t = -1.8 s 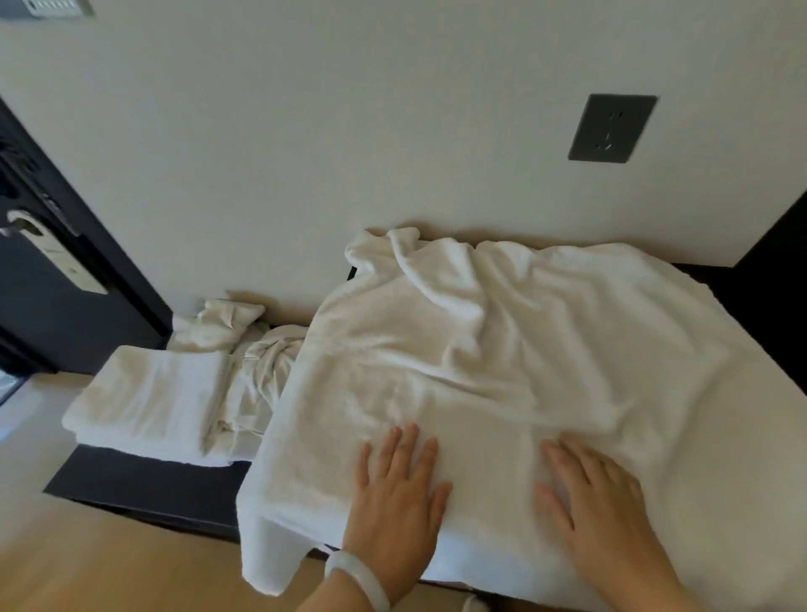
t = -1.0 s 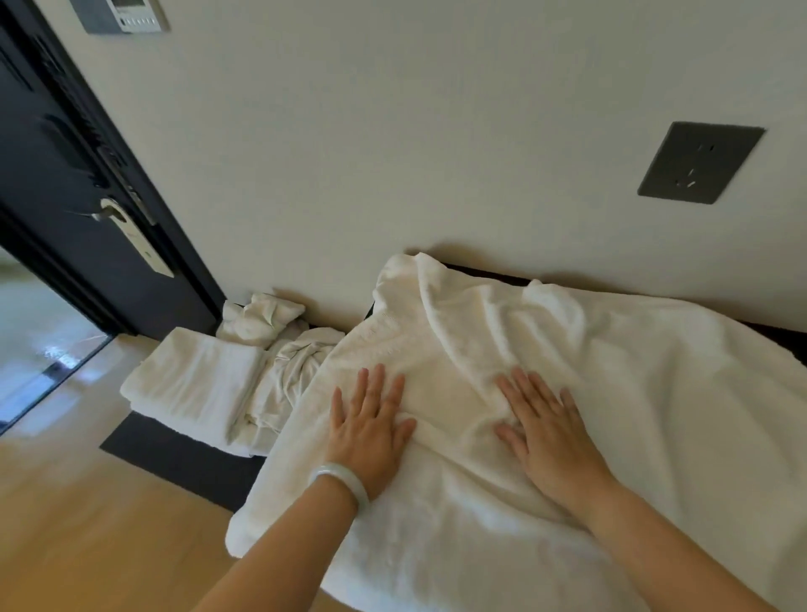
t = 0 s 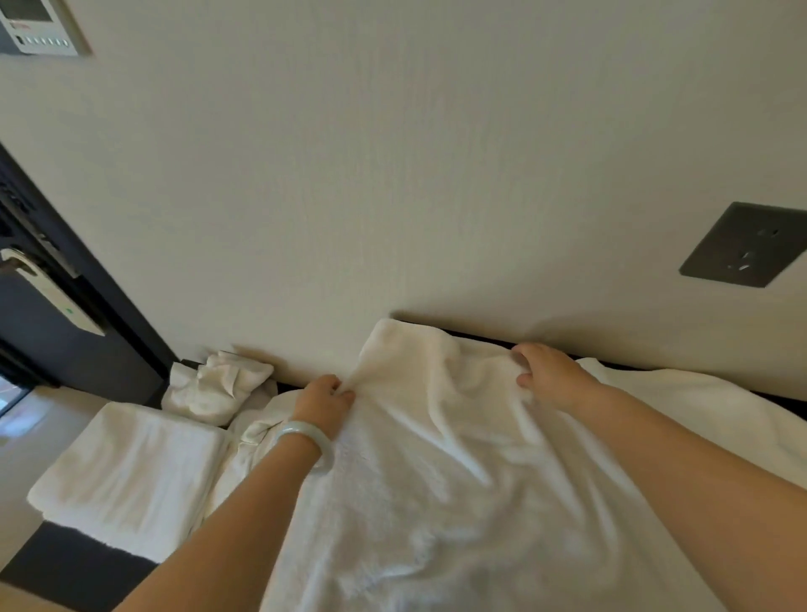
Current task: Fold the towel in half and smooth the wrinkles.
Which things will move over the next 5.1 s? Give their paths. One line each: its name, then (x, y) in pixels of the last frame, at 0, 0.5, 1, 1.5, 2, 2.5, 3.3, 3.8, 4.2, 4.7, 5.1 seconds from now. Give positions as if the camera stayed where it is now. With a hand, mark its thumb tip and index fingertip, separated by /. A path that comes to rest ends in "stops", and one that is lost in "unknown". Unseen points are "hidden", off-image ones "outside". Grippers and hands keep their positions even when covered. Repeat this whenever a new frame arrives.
large white towel: (542, 517) (525, 495) (524, 496) (524, 494) (521, 498) (515, 478) (549, 502) (597, 558) (621, 594) (612, 546) (649, 571)
left hand: (347, 390)/(341, 400) (359, 334)/(357, 336) (369, 335)/(375, 319) (350, 303)/(347, 304) (348, 304)/(352, 301) (357, 293)/(354, 290) (455, 394)/(445, 352) (572, 503)/(560, 439) (577, 552)/(541, 504) (697, 445)/(684, 410) outside/(756, 419)
right hand: (522, 380)/(519, 360) (515, 368)/(528, 365) (530, 361)/(525, 354) (531, 357)/(547, 353) (523, 369)/(538, 359) (565, 312)/(567, 317) (485, 389)/(500, 351) (679, 489)/(700, 453) (743, 541)/(741, 507) outside outside

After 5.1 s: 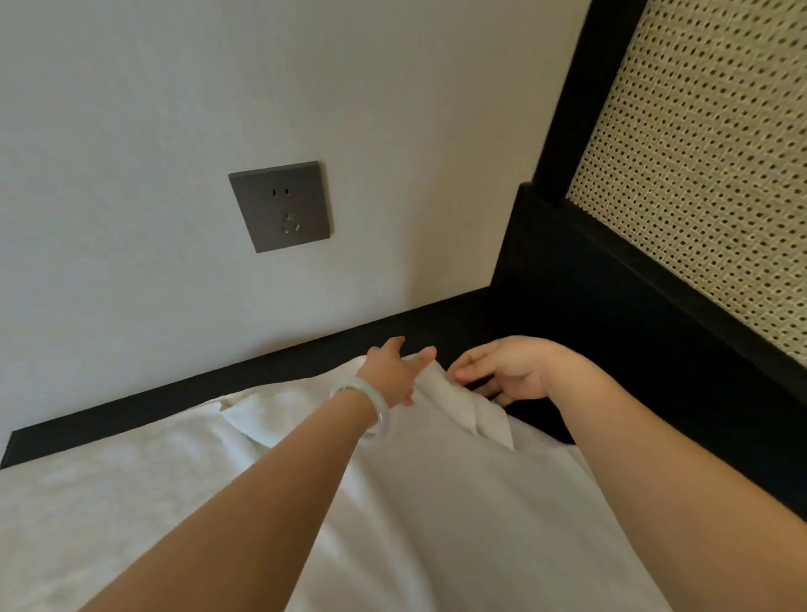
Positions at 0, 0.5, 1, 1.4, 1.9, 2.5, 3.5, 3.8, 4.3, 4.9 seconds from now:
large white towel: (353, 530) (354, 516) (379, 480) (372, 467) (360, 464) (335, 478) (339, 487) (336, 488) (333, 502) (309, 520)
left hand: (434, 353)/(404, 338) (406, 370)/(408, 345) (422, 347)/(424, 316) (432, 337)/(438, 305) (371, 344)/(364, 351) (289, 364)/(281, 364) (295, 375)/(270, 385) (294, 382)/(270, 395) (213, 390)/(176, 410) (382, 416)/(368, 372)
right hand: (459, 383)/(446, 380) (459, 364)/(457, 360) (489, 295)/(485, 290) (462, 338)/(470, 347) (499, 306)/(496, 301) (494, 294)/(494, 301) (492, 298)/(486, 291) (401, 360)/(404, 332) (395, 363)/(398, 330) (409, 365)/(410, 329)

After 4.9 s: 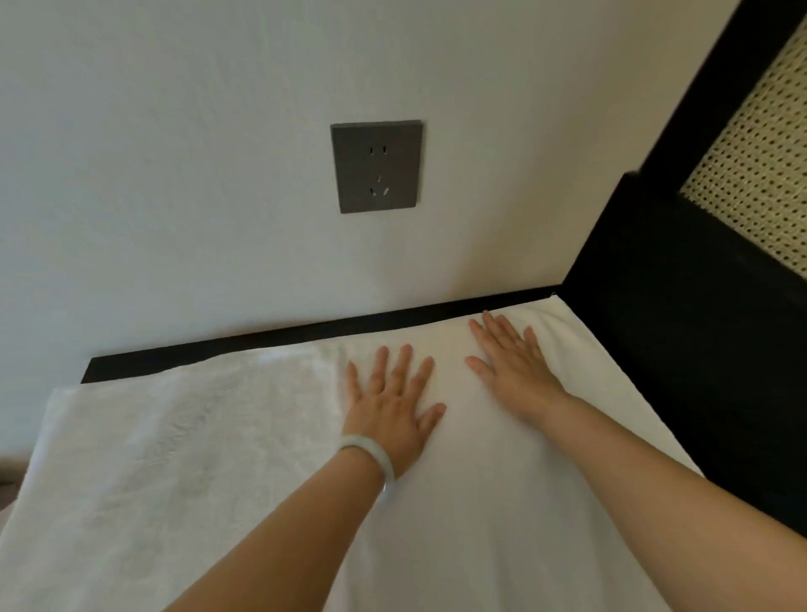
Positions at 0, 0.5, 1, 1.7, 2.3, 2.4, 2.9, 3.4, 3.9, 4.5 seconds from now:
large white towel: (353, 492) (386, 488) (395, 491) (374, 504) (379, 536) (374, 535) (386, 555) (390, 564) (367, 555) (362, 523)
left hand: (441, 401)/(429, 354) (438, 401)/(428, 351) (437, 401)/(426, 352) (395, 420)/(404, 389) (494, 534)/(486, 508) (522, 582)/(500, 522) (549, 586)/(516, 501) outside/(604, 549) (539, 606)/(523, 501) (396, 544)/(387, 486)
right hand: (471, 354)/(475, 317) (551, 363)/(558, 329) (666, 455)/(679, 457) (699, 482)/(692, 454) (696, 472)/(684, 441) (687, 491)/(672, 453) outside outside (644, 533)/(662, 474) (472, 439)/(492, 388)

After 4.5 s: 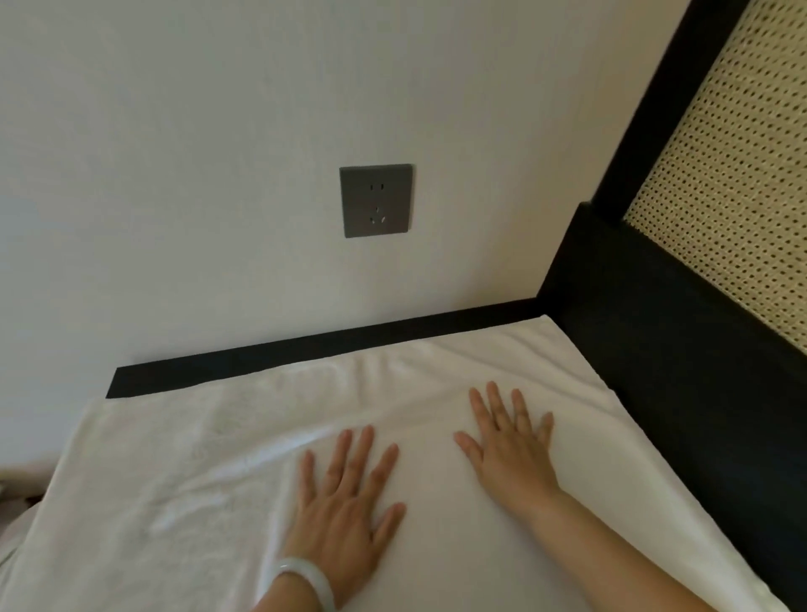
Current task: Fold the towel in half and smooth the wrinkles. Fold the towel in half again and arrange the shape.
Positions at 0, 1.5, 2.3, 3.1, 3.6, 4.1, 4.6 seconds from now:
large white towel: (366, 505) (369, 509) (337, 568) (355, 554) (368, 545) (372, 543) (372, 530)
left hand: (396, 519)/(386, 474) (252, 444)/(228, 403) (323, 546)/(303, 477) (474, 579)/(455, 499) (473, 580)/(457, 500) (476, 583)/(457, 500) (411, 566)/(381, 491)
right hand: (459, 430)/(476, 387) (374, 412)/(390, 371) (361, 526)/(383, 459) (664, 507)/(659, 507) (673, 454)/(659, 436) (595, 518)/(599, 469) (603, 479)/(622, 436)

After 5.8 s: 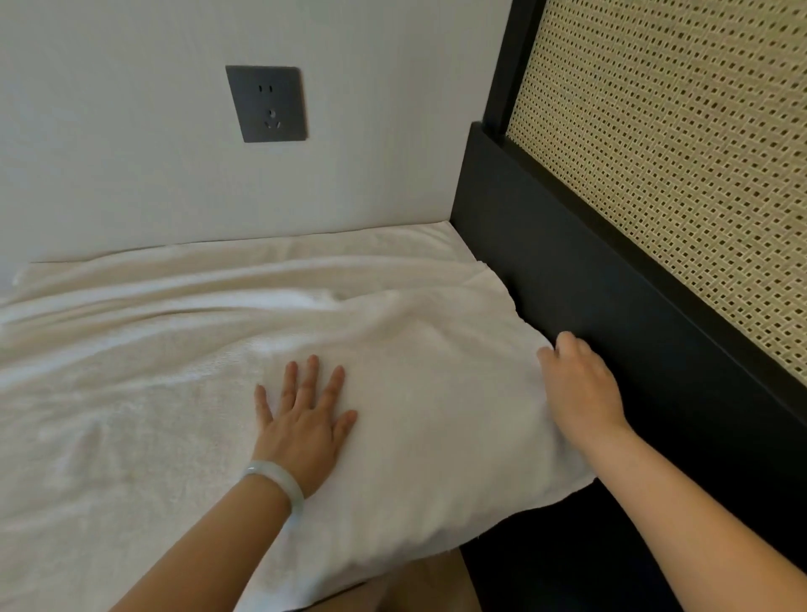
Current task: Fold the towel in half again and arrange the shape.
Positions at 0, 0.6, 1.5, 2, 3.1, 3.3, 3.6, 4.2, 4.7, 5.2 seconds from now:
large white towel: (265, 397) (266, 399) (266, 392) (258, 370) (268, 386) (250, 388) (229, 378) (251, 352) (249, 376) (227, 450)
left hand: (349, 407)/(331, 360) (248, 427)/(215, 382) (198, 443)/(179, 392) (195, 457)/(185, 403) (171, 555)/(142, 485) (73, 583)/(56, 502) (10, 548)/(43, 514) (59, 431)/(30, 388) (45, 511)/(23, 445) outside
right hand: (557, 374)/(547, 366) (422, 373)/(436, 331) (346, 399)/(351, 354) (451, 377)/(470, 340) (255, 493)/(271, 416) (199, 528)/(200, 453) (224, 473)/(245, 474) (245, 346)/(255, 314) (225, 422)/(235, 377) (284, 450)/(274, 450)

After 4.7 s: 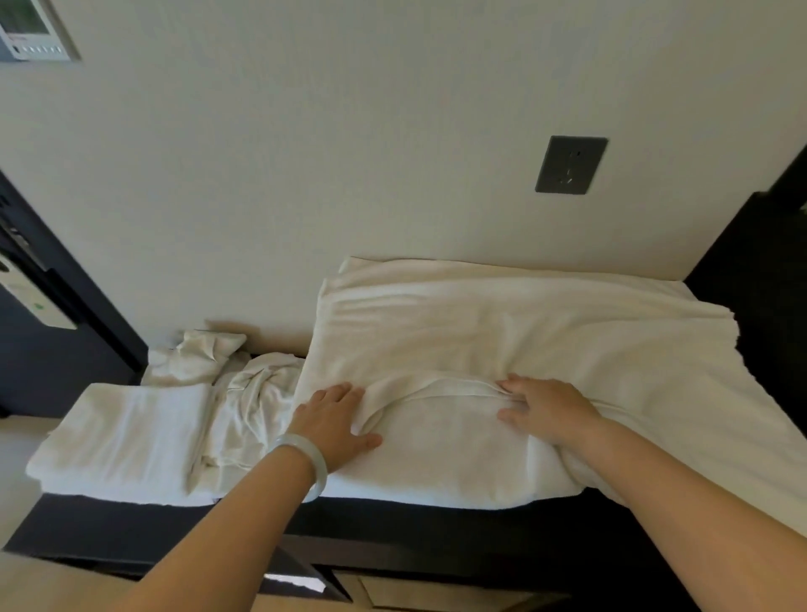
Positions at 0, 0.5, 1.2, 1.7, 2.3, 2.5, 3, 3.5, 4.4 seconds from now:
large white towel: (523, 379) (522, 433) (487, 341) (466, 331) (455, 333) (456, 339) (448, 328) (460, 336) (467, 352)
left hand: (380, 431)/(361, 382) (337, 442)/(346, 444) (312, 268)/(320, 275) (307, 276)/(309, 288) (313, 282)/(314, 299) (324, 298)/(326, 309) (314, 276)/(322, 289) (339, 293)/(338, 301) (364, 351)/(358, 351)
right hand: (497, 410)/(496, 376) (551, 449)/(539, 446) (519, 241)/(518, 243) (475, 248)/(476, 252) (459, 271)/(461, 273) (459, 276)/(466, 278) (465, 270)/(488, 268) (438, 297)/(436, 280) (393, 276)/(389, 271)

